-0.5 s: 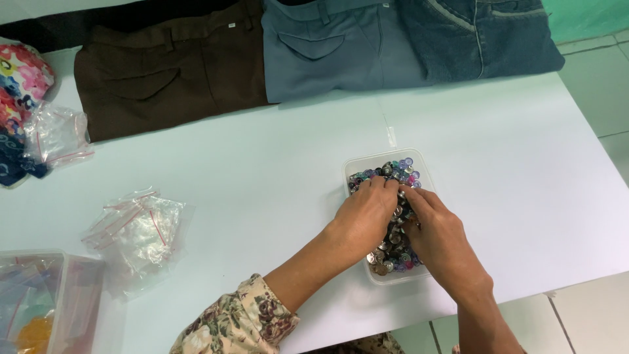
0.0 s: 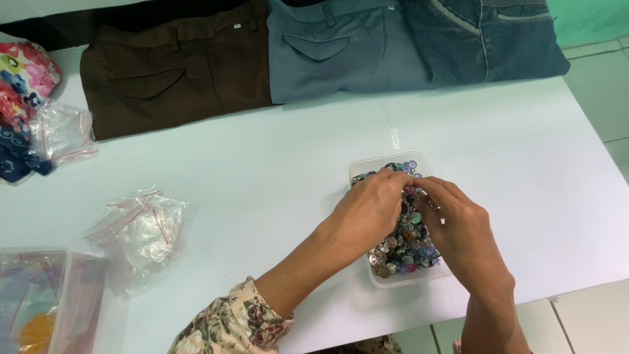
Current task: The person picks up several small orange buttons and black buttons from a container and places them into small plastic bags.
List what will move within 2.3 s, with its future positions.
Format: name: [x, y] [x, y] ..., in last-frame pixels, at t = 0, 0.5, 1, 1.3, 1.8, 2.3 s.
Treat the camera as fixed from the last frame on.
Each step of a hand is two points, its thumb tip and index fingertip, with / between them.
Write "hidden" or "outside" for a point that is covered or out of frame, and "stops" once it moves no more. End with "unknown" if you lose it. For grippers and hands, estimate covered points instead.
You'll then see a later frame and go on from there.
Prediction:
small purple button: hidden hidden [388, 194] [388, 196] [371, 195] [288, 216]
left hand: [392, 198]/[401, 184] [399, 202]/[410, 193] [374, 194]/[379, 194] [375, 200]/[379, 190] [364, 203]/[362, 193] [287, 221]/[284, 214]
right hand: [419, 207]/[413, 179] [428, 215]/[415, 192] [399, 213]/[393, 196] [396, 211]/[392, 196] [388, 206]/[378, 192] [297, 221]/[285, 209]

